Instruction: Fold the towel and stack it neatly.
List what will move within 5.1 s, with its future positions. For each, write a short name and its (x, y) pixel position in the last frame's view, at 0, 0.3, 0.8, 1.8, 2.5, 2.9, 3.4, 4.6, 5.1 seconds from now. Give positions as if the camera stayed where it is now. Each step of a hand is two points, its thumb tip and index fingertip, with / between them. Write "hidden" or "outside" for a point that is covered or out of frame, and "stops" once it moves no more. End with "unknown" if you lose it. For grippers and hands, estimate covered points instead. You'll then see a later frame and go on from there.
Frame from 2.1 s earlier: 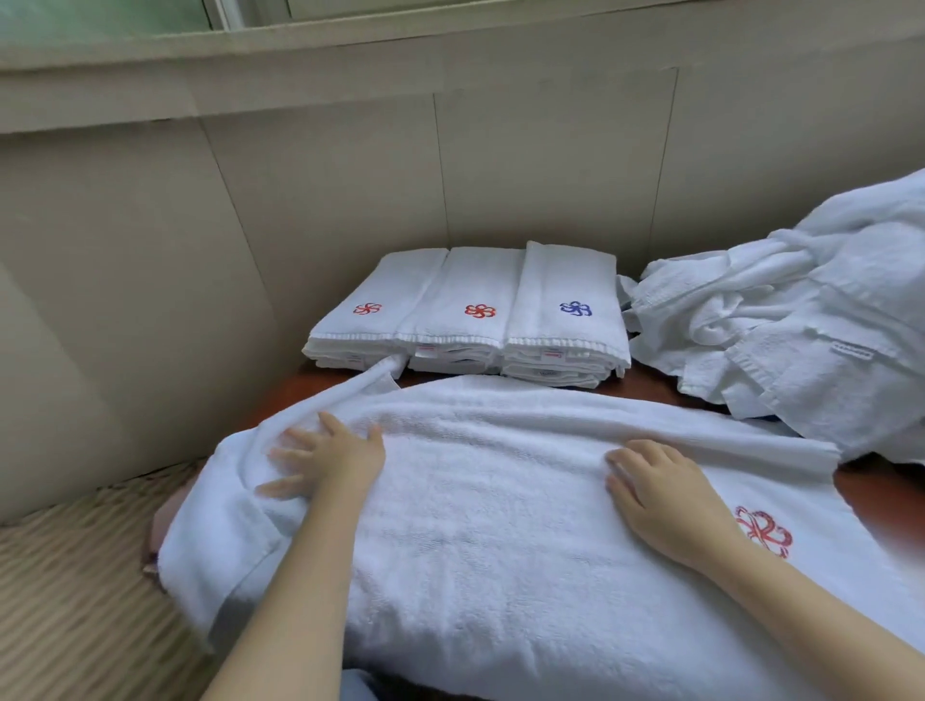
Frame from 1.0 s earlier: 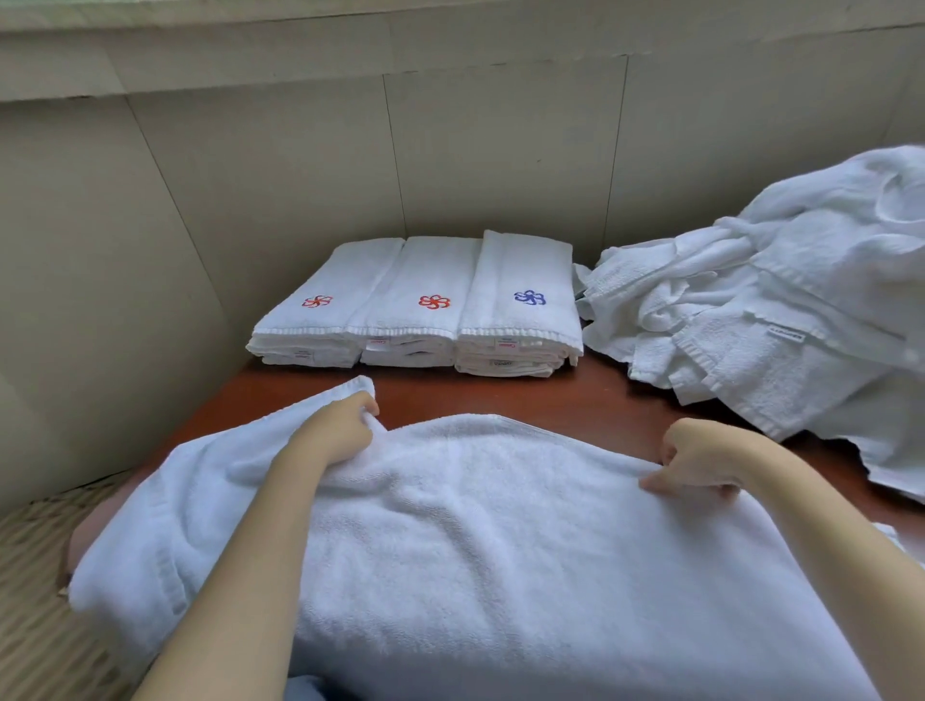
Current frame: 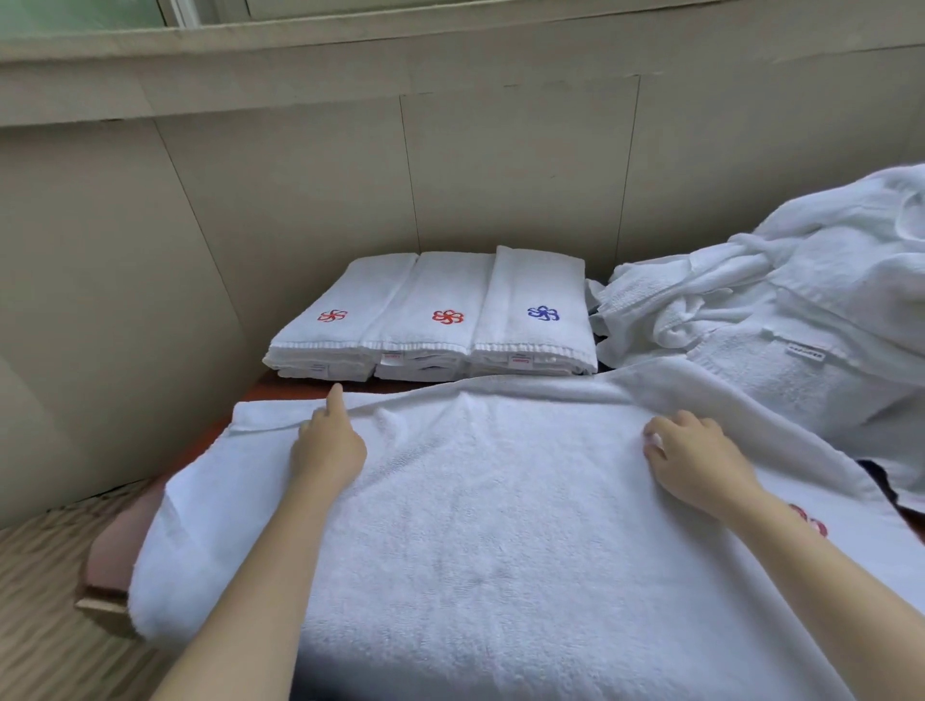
white towel with red flower logo: (491, 528) (493, 523) (481, 516) (481, 541) (458, 547) (484, 541) (508, 539) (544, 551) (538, 532)
left hand: (344, 433)/(330, 385) (362, 418)/(362, 397) (310, 373)/(316, 354) (272, 431)/(294, 438) (201, 499)/(159, 488) (393, 449)/(394, 450) (491, 413)/(498, 399) (539, 464)/(604, 470) (449, 409)/(460, 414)
right hand: (650, 440)/(648, 433) (668, 457)/(652, 436) (614, 417)/(599, 353) (652, 417)/(626, 411) (568, 466)/(559, 477) (725, 415)/(754, 434) (689, 429)/(699, 442) (668, 473)/(646, 467) (812, 470)/(807, 472)

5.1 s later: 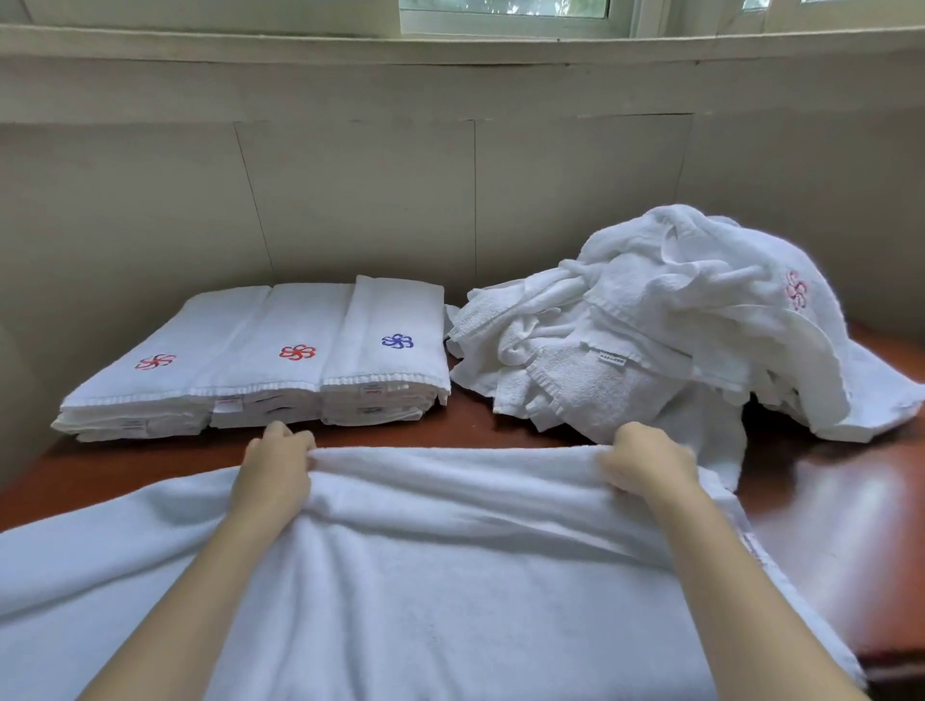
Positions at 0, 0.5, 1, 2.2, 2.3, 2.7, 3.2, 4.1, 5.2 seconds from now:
white towel with red flower logo: (390, 571) (390, 541) (392, 552) (348, 540) (347, 538) (354, 540) (381, 553) stops
left hand: (293, 453)/(307, 457) (312, 460)/(313, 433) (83, 523)/(97, 500) (25, 479)/outside (33, 464)/(19, 465) (12, 515)/(33, 482) (264, 484)/(232, 465) (575, 506)/(569, 474) (308, 519)/(299, 479)
right hand: (622, 462)/(618, 464) (588, 440)/(584, 431) (465, 506)/(470, 489) (400, 551)/(390, 520) (412, 554)/(401, 528) (393, 546)/(381, 490) (497, 487)/(505, 444) (716, 504)/(718, 498) (589, 473)/(599, 460)

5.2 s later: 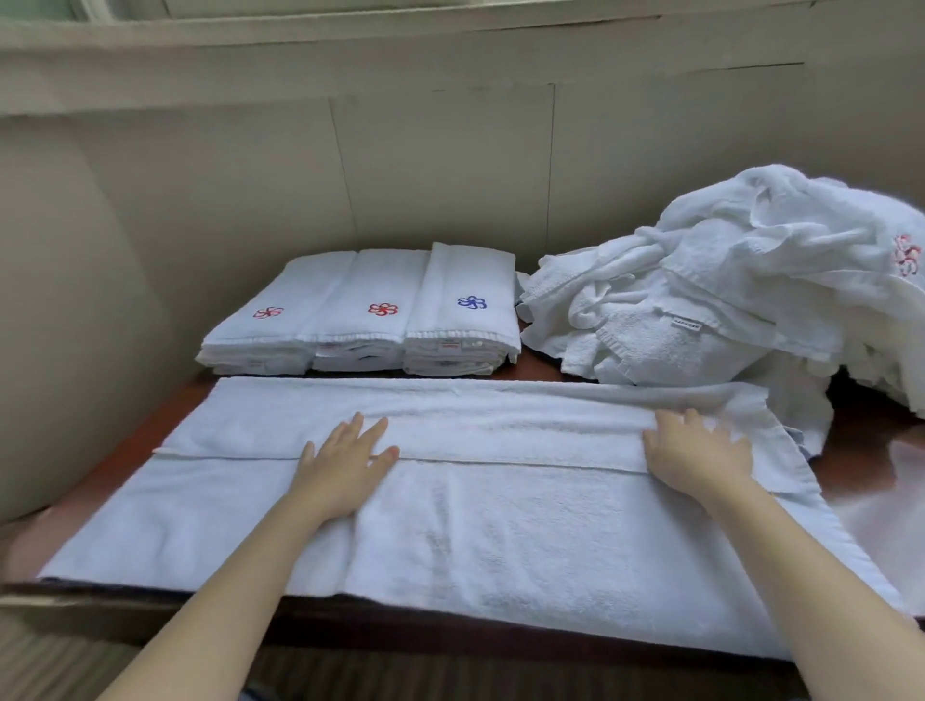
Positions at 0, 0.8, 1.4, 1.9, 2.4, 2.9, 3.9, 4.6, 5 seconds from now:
white towel with red flower logo: (455, 484) (425, 454) (430, 426) (426, 425) (437, 426) (442, 432) (431, 462) (404, 460) (412, 460)
left hand: (391, 447)/(382, 416) (268, 490)/(319, 458) (186, 426)/(189, 416) (166, 422)/(167, 435) (275, 403)/(262, 379) (359, 381)/(358, 386) (314, 395)/(321, 395) (465, 410)/(459, 416) (454, 402)/(454, 404)
right hand: (649, 430)/(661, 421) (506, 484)/(482, 480) (508, 391)/(519, 402) (504, 398)/(519, 408) (515, 401)/(530, 399) (691, 415)/(674, 408) (677, 417)/(668, 406) (659, 399)/(673, 406) (617, 404)/(615, 392)

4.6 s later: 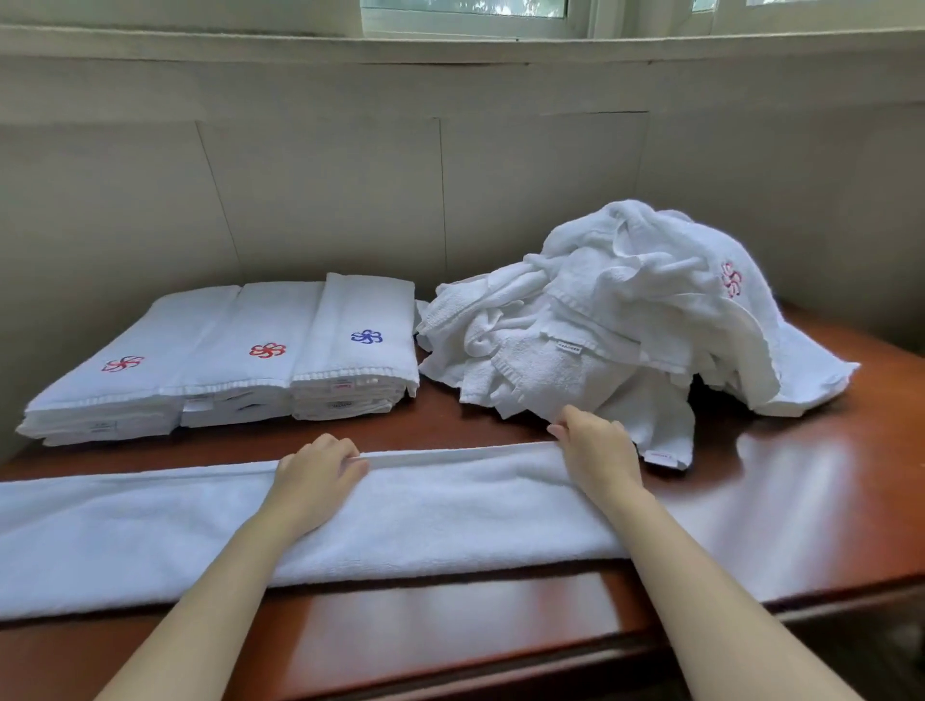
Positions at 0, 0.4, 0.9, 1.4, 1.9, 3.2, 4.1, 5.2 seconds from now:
white towel with red flower logo: (296, 520) (307, 518) (330, 513) (317, 507) (296, 500) (328, 498) (411, 481) (484, 487)
left hand: (365, 454)/(359, 461) (353, 445)/(355, 447) (326, 451)/(313, 461) (203, 454)/(213, 457) (211, 444)/(210, 437) (17, 523)/outside (381, 467)/(404, 408) (365, 460)/(325, 479)
right hand: (555, 422)/(568, 427) (516, 431)/(515, 418) (457, 468)/(459, 440) (378, 478)/(364, 442) (329, 516)/(309, 478) (240, 475)/(247, 454) (445, 394)/(383, 416) (627, 466)/(634, 462)

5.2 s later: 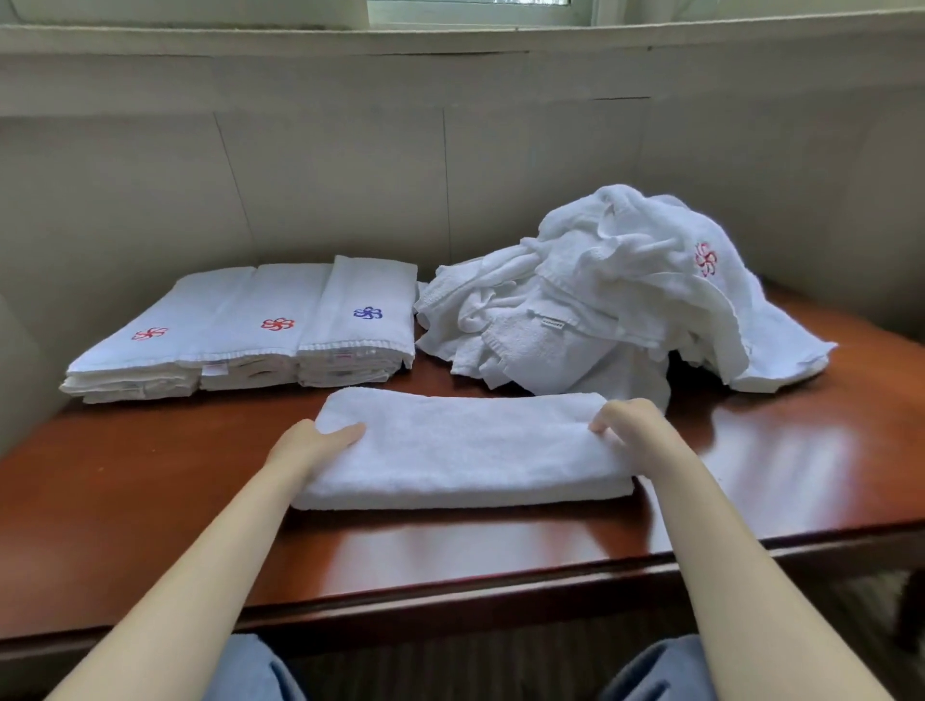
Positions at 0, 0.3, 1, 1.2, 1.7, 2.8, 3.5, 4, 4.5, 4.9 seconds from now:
white towel with red flower logo: (465, 448) (458, 450) (445, 456) (439, 456) (460, 450) (393, 504) (382, 491) (382, 490) (360, 494) (383, 497)
left hand: (359, 422)/(325, 440) (333, 426)/(325, 439) (349, 451)/(309, 419) (355, 456)/(334, 457) (349, 405)/(361, 416) (362, 447)/(353, 443) (352, 432)/(342, 472) (330, 469)/(314, 496) (308, 451)/(331, 472) (333, 509)/(342, 568)
right hand: (597, 432)/(603, 428) (590, 426)/(604, 435) (514, 428)/(536, 408) (531, 424)/(575, 404) (384, 524)/(388, 423) (459, 435)/(468, 435) (428, 448)/(428, 460) (420, 441)/(431, 453) (406, 425)/(419, 448) (434, 461)/(436, 435)

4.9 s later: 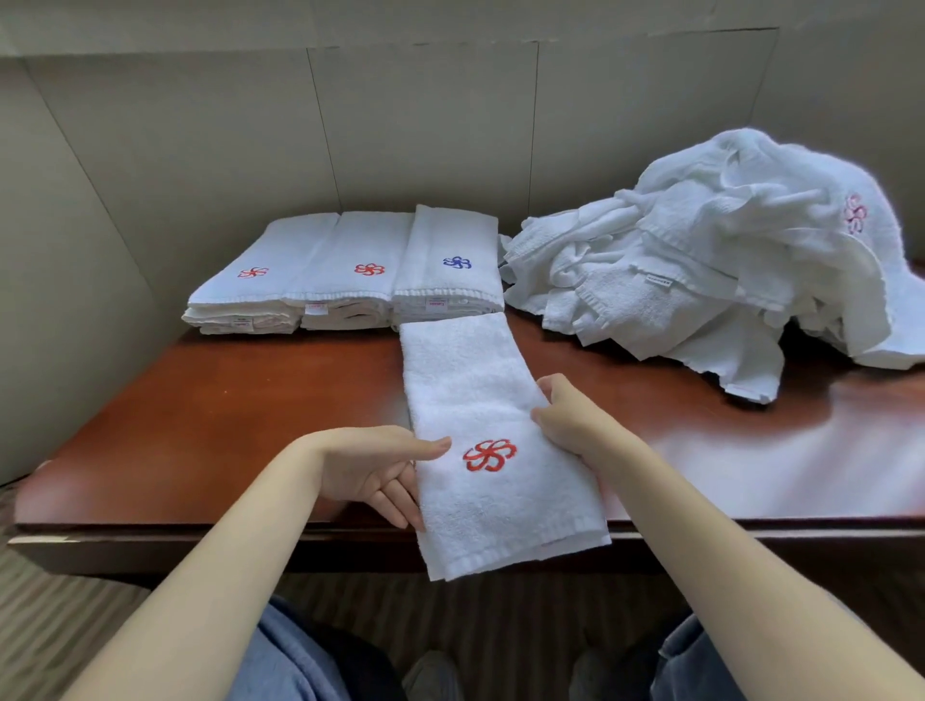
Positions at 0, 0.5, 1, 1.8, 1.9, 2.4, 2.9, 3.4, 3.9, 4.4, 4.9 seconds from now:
white towel with red flower logo: (488, 437) (486, 432) (478, 431) (490, 434) (494, 434) (473, 436) (475, 442) (481, 442) (472, 414) (334, 172) (238, 217)
left hand: (453, 441)/(454, 497) (452, 411)/(467, 409) (460, 442)/(467, 403) (436, 409)/(451, 430) (444, 422)/(449, 443) (423, 410)/(409, 434) (461, 398)/(438, 362) (432, 325)/(437, 324) (419, 288)/(428, 281) (261, 58)/(242, 5) (188, 34)/outside
right hand: (535, 408)/(534, 384) (548, 412)/(542, 400) (529, 401)/(529, 391) (546, 404)/(538, 396) (548, 404)/(543, 399) (526, 410)/(531, 396) (470, 377)/(489, 348) (487, 327)/(503, 327) (491, 278)/(490, 289) (400, 78)/(414, 10) (299, 62)/(304, 59)

